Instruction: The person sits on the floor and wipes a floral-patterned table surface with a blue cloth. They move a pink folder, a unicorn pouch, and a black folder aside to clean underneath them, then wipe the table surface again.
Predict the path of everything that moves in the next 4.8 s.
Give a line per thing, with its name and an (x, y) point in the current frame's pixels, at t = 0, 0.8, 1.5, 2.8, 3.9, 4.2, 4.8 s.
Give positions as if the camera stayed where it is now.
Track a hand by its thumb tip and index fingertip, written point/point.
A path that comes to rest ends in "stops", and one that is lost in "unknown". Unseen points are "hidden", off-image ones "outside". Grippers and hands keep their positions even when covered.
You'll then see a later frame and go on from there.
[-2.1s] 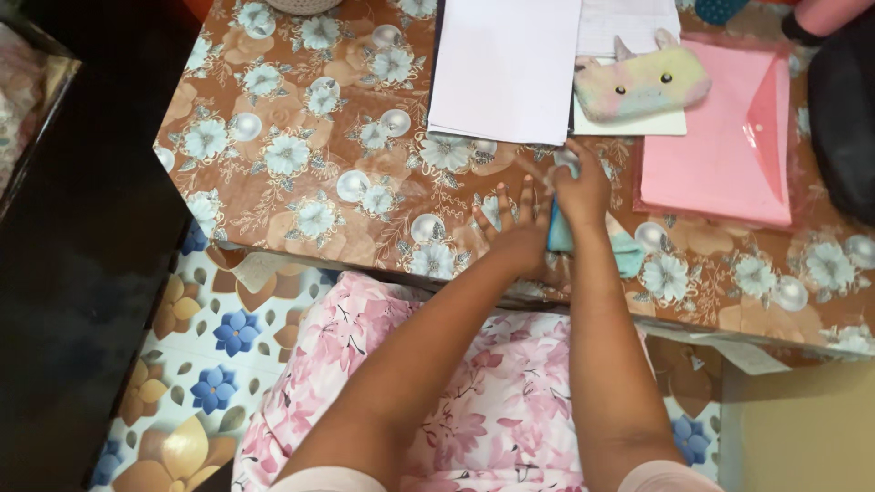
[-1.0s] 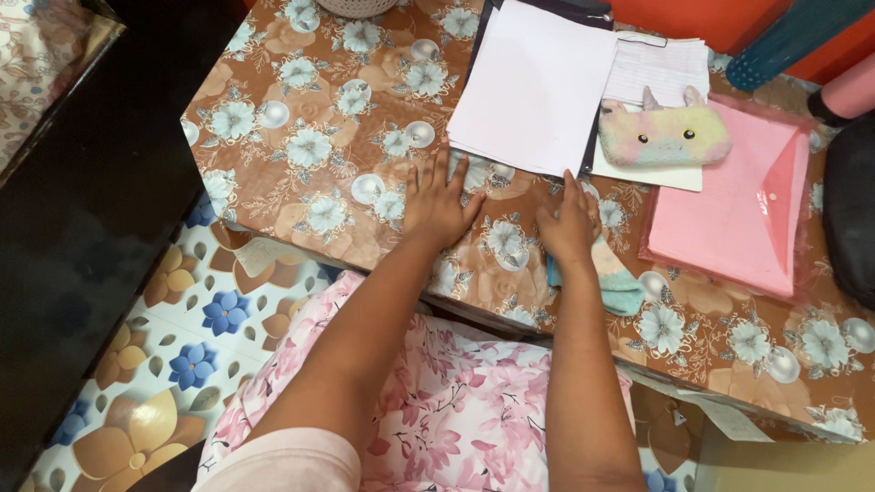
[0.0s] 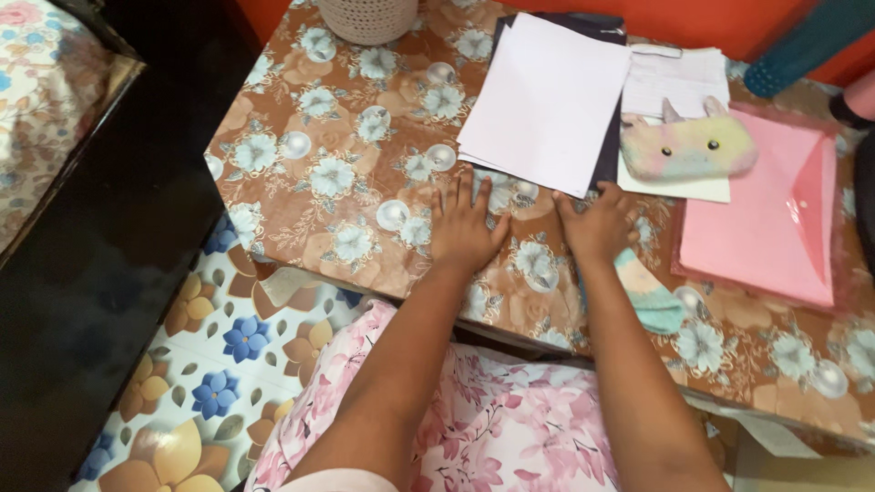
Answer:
left hand: (508, 213)/(485, 175) (507, 215)/(485, 176) (492, 161)/(468, 144) (494, 157)/(460, 125) (509, 162)/(488, 131) (508, 161)/(488, 130) (512, 165)/(493, 122)
right hand: (560, 193)/(605, 185) (581, 173)/(582, 190) (624, 167)/(633, 166) (563, 185)/(574, 151) (553, 185)/(562, 147) (551, 185)/(558, 153) (542, 172)/(557, 144)

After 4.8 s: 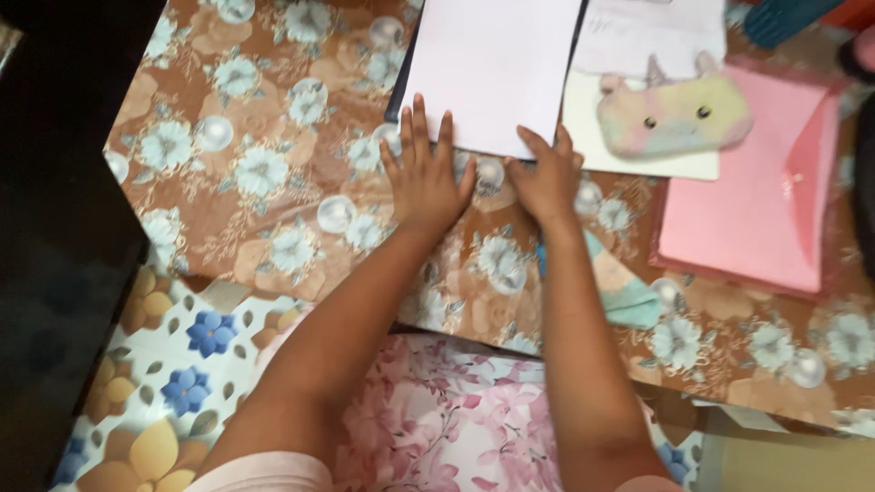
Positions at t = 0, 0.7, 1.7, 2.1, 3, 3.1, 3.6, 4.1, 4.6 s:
left hand: (472, 159)/(445, 111) (467, 254)/(457, 184) (476, 252)/(467, 165) (496, 227)/(485, 147) (421, 445)/(407, 432) (415, 443)/(394, 431) (399, 489)/(371, 485) outside outside/(370, 481)
right hand: (509, 160)/(523, 126) (554, 303)/(554, 245) (702, 269)/(777, 191) (684, 235)/(766, 164) (619, 407)/(685, 383) (617, 413)/(682, 389) (618, 434)/(679, 414) (616, 439)/(674, 420) (609, 432)/(677, 404)

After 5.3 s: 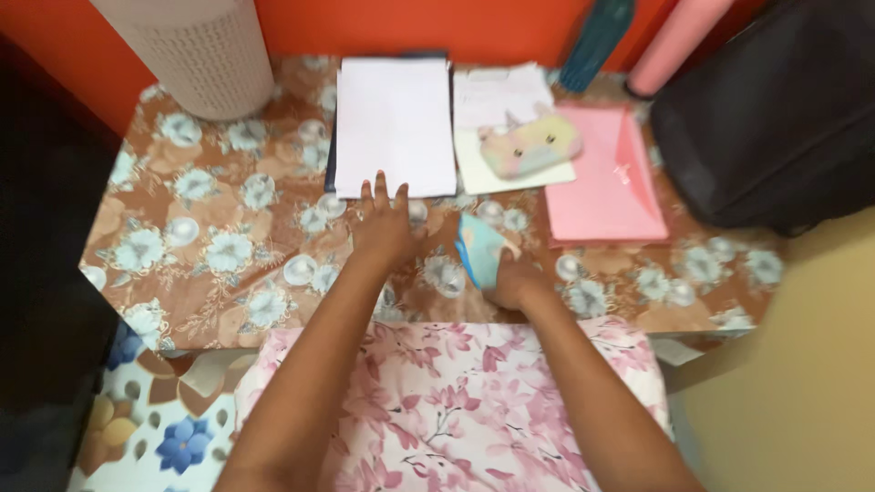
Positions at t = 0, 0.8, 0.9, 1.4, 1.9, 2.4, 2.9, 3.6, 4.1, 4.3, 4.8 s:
blue cloth: (483, 250) (451, 246) (439, 266) (485, 225) (479, 227) (474, 227) (468, 219) (489, 108) (501, 165) (504, 178) (471, 147)
plush unicorn pouch: (532, 146) (532, 146) (532, 146) (532, 146) (532, 146) (532, 146) (544, 138) (557, 147) (578, 148) stops
left hand: (427, 237)/(401, 186) (429, 251)/(420, 205) (426, 246)/(424, 201) (448, 206)/(450, 204) (469, 221)/(464, 213) (463, 225)/(459, 205) (461, 226)/(444, 178) (488, 155)/(514, 99) (516, 203)/(504, 162) (527, 216)/(511, 174) (484, 172)/(469, 143)
right hand: (478, 295)/(506, 245) (461, 282)/(445, 242) (453, 289)/(433, 252) (497, 201)/(482, 200) (502, 205)/(490, 203) (523, 181)/(537, 150) (519, 172)/(523, 161) (548, 159)/(550, 147) (565, 151)/(567, 140) (564, 151)/(566, 142) (548, 156)/(543, 145)

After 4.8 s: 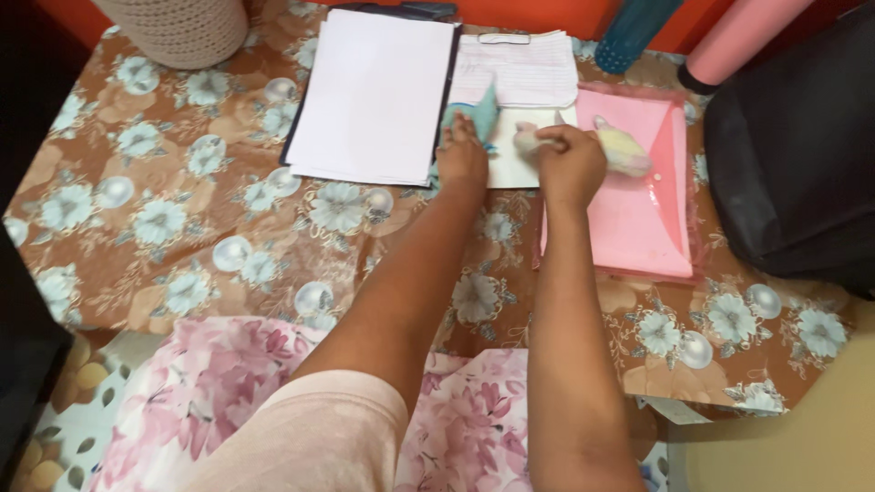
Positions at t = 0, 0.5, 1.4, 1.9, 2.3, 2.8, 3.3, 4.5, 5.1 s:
blue cloth: (473, 120) (483, 142) (477, 111) (533, 158) (519, 160) (499, 141) (504, 164) (495, 142) (467, 201)
plush unicorn pouch: (588, 148) (593, 160) (611, 143) (604, 133) (602, 133) (613, 125) (614, 130) (601, 140) (587, 146)
left hand: (478, 153)/(466, 115) (505, 171)/(498, 156) (489, 140)/(489, 108) (526, 181)/(536, 145) (504, 197)/(515, 155) (504, 173)/(500, 138) (493, 194)/(505, 157) (487, 163)/(494, 131) (473, 234)/(466, 196)
right hand: (547, 147)/(543, 133) (523, 172)/(558, 135) (579, 139)/(592, 134) (571, 133)/(585, 129) (563, 129)/(579, 126) (570, 127)/(584, 122) (577, 125)/(591, 123) (563, 136)/(577, 132) (550, 141)/(563, 139)

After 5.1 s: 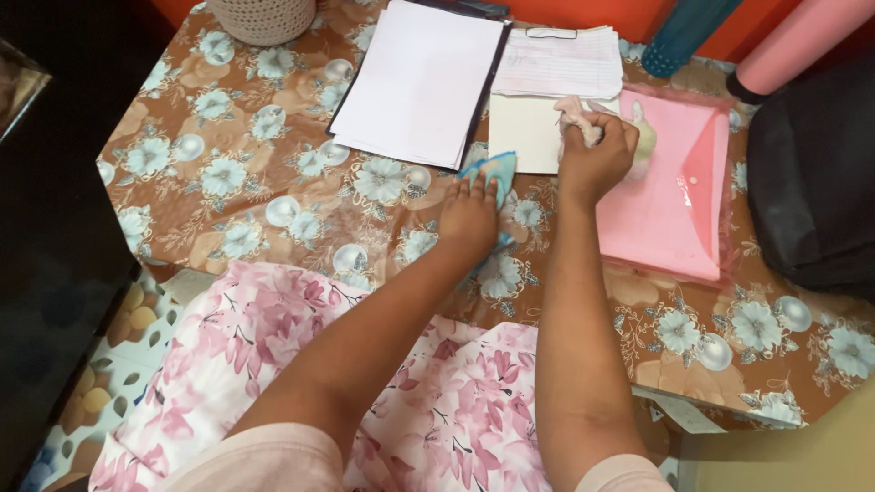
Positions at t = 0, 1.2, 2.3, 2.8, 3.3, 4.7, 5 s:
blue cloth: (491, 182) (508, 136) (510, 97) (562, 162) (585, 98) (538, 205) (528, 189)
plush unicorn pouch: (607, 131) (654, 120) (662, 110) (664, 116) (682, 188) stops
cream clipboard with lined paper: (552, 97) (552, 97) (552, 97) (552, 97) (552, 97) (535, 70) (538, 79)
left hand: (494, 213)/(490, 178) (500, 168)/(504, 136) (501, 124)/(508, 97) (540, 187)/(555, 160) (551, 64)/(581, 73) (522, 141)/(498, 114) (501, 130)/(490, 113)
right hand: (572, 126)/(585, 124) (624, 112)/(638, 112) (638, 106)/(650, 105) (638, 111)/(652, 109) (583, 104)/(598, 80) (545, 180)/(557, 192) (534, 169)/(524, 173)

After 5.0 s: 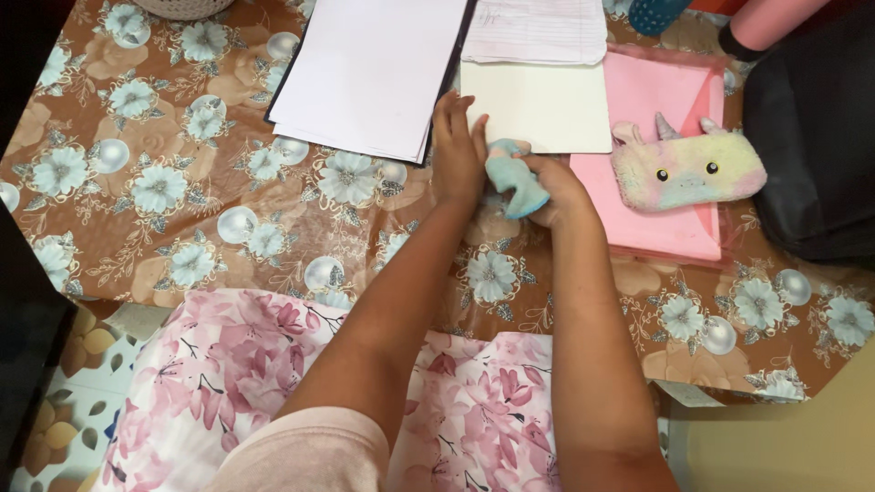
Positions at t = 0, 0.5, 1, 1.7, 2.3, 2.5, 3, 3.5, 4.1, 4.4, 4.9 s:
blue cloth: (514, 179) (543, 199) (573, 173) (525, 238) stops
cream clipboard with lined paper: (535, 64) (533, 60) (532, 48) (512, 89) stops
left hand: (483, 117)/(470, 98) (512, 150)/(498, 113) (503, 132)/(491, 111) (425, 130)/(424, 85) (164, 121)/outside (100, 131)/outside outside outside outside outside unknown
right hand: (518, 156)/(506, 160) (549, 167)/(552, 177) (606, 138)/(598, 143) (607, 184)/(656, 142) (852, 251)/outside outside outside outside outside outside unknown

